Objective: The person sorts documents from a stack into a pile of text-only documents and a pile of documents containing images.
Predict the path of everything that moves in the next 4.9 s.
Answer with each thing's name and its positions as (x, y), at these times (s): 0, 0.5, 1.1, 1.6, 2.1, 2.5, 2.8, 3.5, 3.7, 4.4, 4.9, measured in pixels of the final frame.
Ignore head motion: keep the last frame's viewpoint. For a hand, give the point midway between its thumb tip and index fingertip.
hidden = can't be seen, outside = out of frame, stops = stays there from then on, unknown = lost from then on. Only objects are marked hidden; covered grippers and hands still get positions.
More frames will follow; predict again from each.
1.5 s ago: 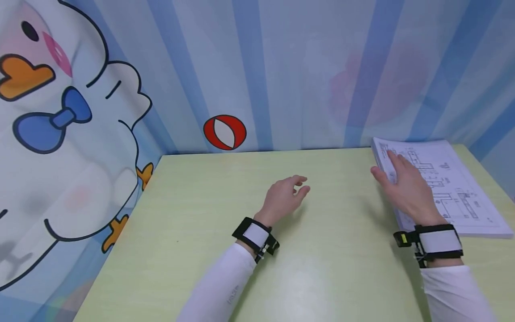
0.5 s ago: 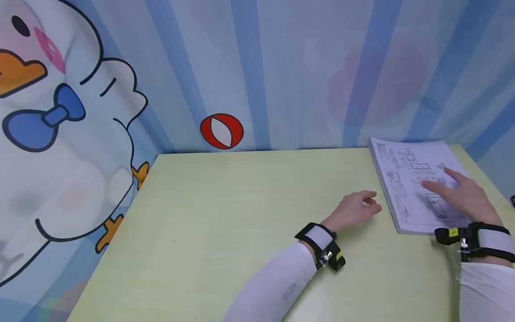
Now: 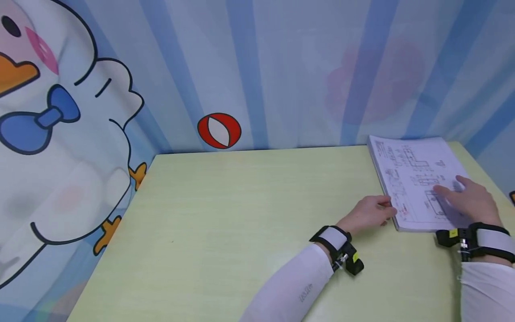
technical drawing sheet: (426, 180) (427, 182) (426, 181) (412, 180) (398, 177) (376, 169) (356, 163) (317, 158) (305, 157) (250, 173) (237, 187)
left hand: (386, 203) (385, 200) (384, 197) (376, 195) (358, 191) (341, 187) (324, 184) (284, 179) (273, 179) (221, 190) (208, 196)
right hand: (435, 180) (432, 185) (429, 185) (417, 181) (403, 174) (388, 170) (377, 165) (339, 167) (328, 170) (278, 181) (266, 187)

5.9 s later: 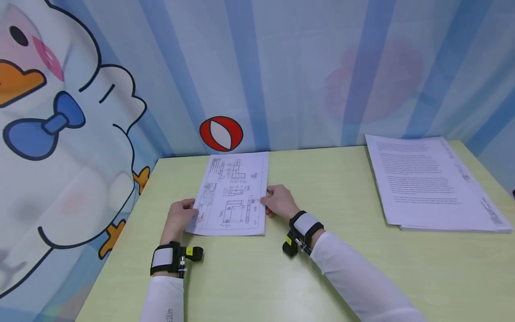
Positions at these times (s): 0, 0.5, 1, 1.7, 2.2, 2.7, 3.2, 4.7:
text-only sheet: (421, 179) (421, 179) (421, 179) (421, 179) (421, 179) (421, 179) (421, 179) (378, 165)
left hand: (201, 202) (203, 190) (233, 171) (284, 174) (315, 181) (353, 192) (374, 196) (337, 187)
right hand: (262, 191) (271, 190) (291, 175) (352, 164) (403, 163) (422, 172) (428, 179) (397, 169)

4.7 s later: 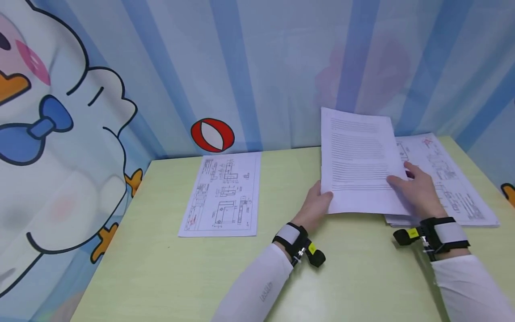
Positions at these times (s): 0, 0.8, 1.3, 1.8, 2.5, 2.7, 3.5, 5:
text-only sheet: (362, 163) (319, 175) (313, 186) stops
technical drawing sheet: (435, 174) (435, 174) (435, 174) (435, 174) (435, 174) (435, 174) (435, 174) (415, 177)
left hand: (329, 185) (290, 193) (280, 199) (277, 201) (275, 201) (275, 196) (325, 184) (374, 198)
right hand: (387, 166) (347, 175) (339, 183) (340, 184) (339, 186) (340, 184) (376, 160) (425, 177)

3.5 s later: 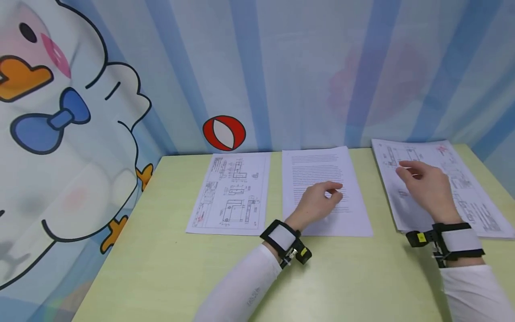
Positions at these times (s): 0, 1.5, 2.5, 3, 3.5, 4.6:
technical drawing sheet: (435, 185) (430, 184) (410, 181) (391, 180) (364, 177) (288, 180)
left hand: (336, 188) (386, 204) (371, 195) (353, 185) (324, 181) (257, 195)
right hand: (389, 165) (439, 185) (415, 178) (415, 170) unknown

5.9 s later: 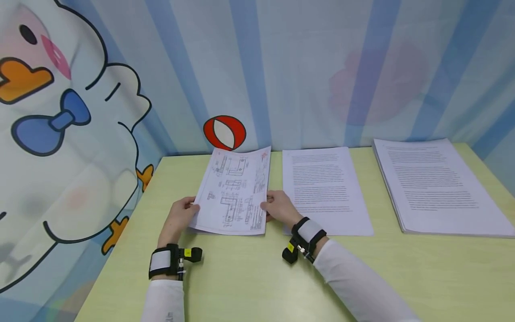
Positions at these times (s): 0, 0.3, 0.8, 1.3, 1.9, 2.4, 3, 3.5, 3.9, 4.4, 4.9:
left hand: (201, 198) (200, 200) (202, 203) (199, 195) (242, 183) (281, 180) (319, 190) (348, 193) (364, 200) (381, 203) (388, 205)
right hand: (259, 199) (259, 199) (263, 201) (269, 192) (299, 177) (334, 171) (373, 165) (412, 161) (433, 168) (443, 179) (451, 184)

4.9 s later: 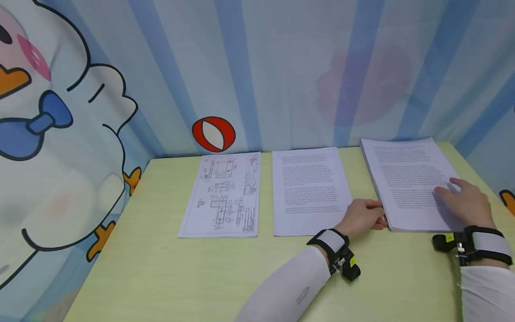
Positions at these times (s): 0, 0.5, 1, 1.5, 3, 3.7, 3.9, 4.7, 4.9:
text-only sheet: (418, 182) (415, 182) (404, 182) (389, 177) (317, 173) (313, 189) stops
left hand: (375, 204) (377, 204) (371, 201) (353, 195) (282, 192) (277, 203) (276, 202) (273, 202) (273, 197)
right hand: (435, 182) (431, 187) (421, 184) (406, 181) (340, 181) (339, 186) stops

